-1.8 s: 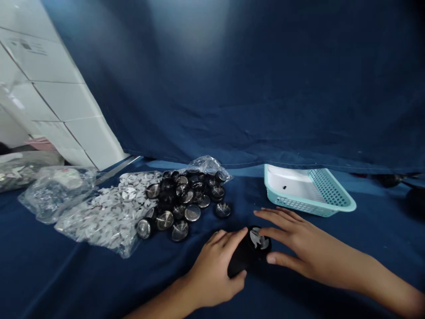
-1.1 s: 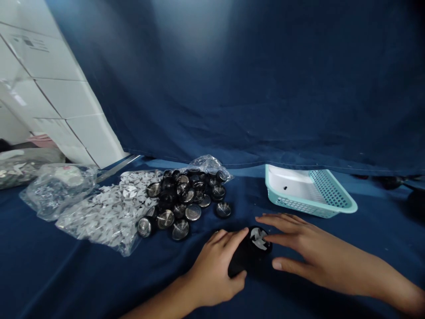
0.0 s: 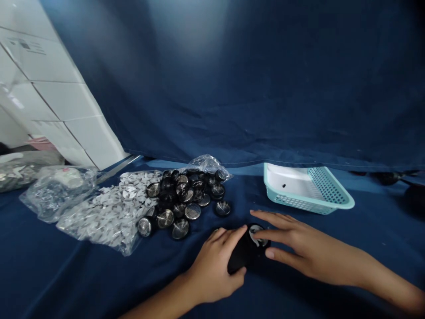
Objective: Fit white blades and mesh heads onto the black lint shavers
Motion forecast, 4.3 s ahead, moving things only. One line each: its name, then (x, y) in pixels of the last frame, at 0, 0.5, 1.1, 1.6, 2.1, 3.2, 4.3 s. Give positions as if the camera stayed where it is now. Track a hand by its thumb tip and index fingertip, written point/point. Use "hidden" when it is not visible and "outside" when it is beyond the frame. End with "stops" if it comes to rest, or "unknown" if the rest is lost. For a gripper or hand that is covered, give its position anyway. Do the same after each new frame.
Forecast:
right hand: (270, 257)/(252, 239) (270, 248)/(255, 232) (277, 274)/(252, 239) (272, 267)/(255, 238) (273, 275)/(253, 245) (268, 263)/(248, 234) (265, 255)/(250, 235)

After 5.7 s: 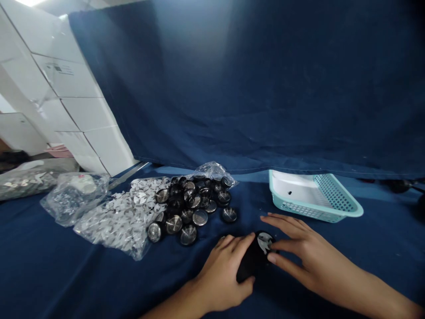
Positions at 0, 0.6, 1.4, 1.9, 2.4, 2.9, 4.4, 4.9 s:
black lint shaver: (252, 259) (253, 251) (249, 256) (250, 262) (246, 252) (276, 251) stops
white shaver blade: (266, 242) (268, 243) (270, 250) (269, 245) (267, 243) (268, 247) stops
round metal mesh head with black rim: hidden hidden hidden hidden (210, 244) (249, 215) (285, 214) (298, 218)
left hand: (250, 282)/(256, 235) (242, 247)/(247, 236) (231, 232)/(233, 233) (221, 306)/(234, 259) (206, 263)/(216, 237) (253, 240)/(259, 203) (293, 242)/(280, 196) (313, 253)/(294, 196)
right hand: (272, 258)/(264, 252) (268, 258)/(259, 236) (276, 272)/(265, 250) (280, 259)/(270, 247) (277, 254)/(274, 255) (274, 279)/(259, 259) (306, 221)/(307, 239) (315, 232)/(312, 249)

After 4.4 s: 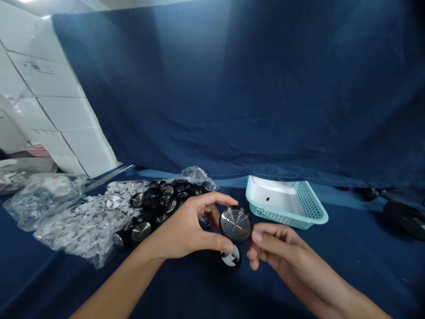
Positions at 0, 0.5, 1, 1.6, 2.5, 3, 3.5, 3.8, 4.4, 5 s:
round metal mesh head with black rim: (236, 225) (242, 230) (240, 224) (240, 228) (254, 228) (261, 237) (246, 221) (240, 224) (233, 248) (234, 255)
left hand: (236, 254)/(236, 206) (246, 266)/(242, 207) (242, 248)/(241, 206) (243, 248)/(242, 210) (241, 230)/(240, 229) (244, 236)/(243, 242) (239, 225)/(239, 203) (243, 252)/(242, 210) (231, 273)/(236, 243) (229, 282)/(234, 244)
right hand: (252, 233)/(250, 251) (254, 244)/(248, 261) (256, 232)/(257, 246) (256, 237)/(259, 245) (271, 241)/(272, 242) (281, 247)/(279, 261) (259, 226)/(258, 237) (249, 229)/(252, 242) (243, 286)/(232, 216) (237, 280)/(231, 217)

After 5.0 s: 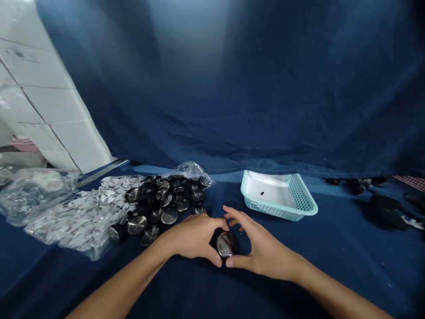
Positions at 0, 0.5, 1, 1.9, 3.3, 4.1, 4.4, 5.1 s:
black lint shaver: (214, 243) (210, 241) (208, 248) (195, 258) (182, 280) (190, 267) (191, 251) (192, 245)
round metal mesh head with black rim: (227, 245) (226, 241) (227, 241) (224, 247) (228, 260) (234, 250) (235, 242) (229, 232)
left hand: (222, 270)/(228, 234) (222, 265)/(224, 223) (215, 276)/(217, 242) (212, 281)/(214, 245) (208, 242)/(209, 253) (210, 257)/(217, 242) (213, 276)/(214, 231) (211, 252)/(212, 234)
right hand: (230, 267)/(226, 209) (230, 258)/(220, 219) (229, 258)/(217, 235) (220, 260)/(216, 234) (236, 275)/(216, 252) (237, 270)/(228, 235) (231, 241)/(227, 231) (229, 237)/(225, 220)

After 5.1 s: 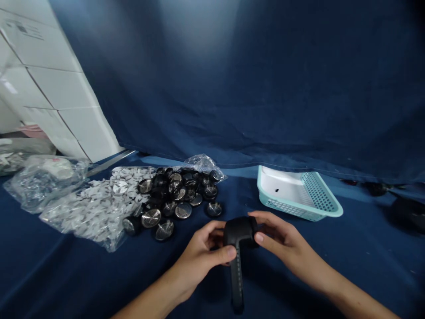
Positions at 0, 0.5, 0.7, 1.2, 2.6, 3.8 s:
round metal mesh head with black rim: (254, 230) (256, 234) (256, 234) (258, 235) (259, 239) (262, 237)
left hand: (238, 251)/(234, 231) (238, 250)/(236, 233) (234, 245)/(235, 234) (240, 255)/(237, 231) (219, 254)/(236, 256) (240, 264)/(236, 228)
right hand: (256, 236)/(249, 217) (259, 250)/(251, 221) (259, 252)/(251, 225) (258, 240)/(248, 219) (264, 231)/(268, 271) (272, 242)/(255, 215)

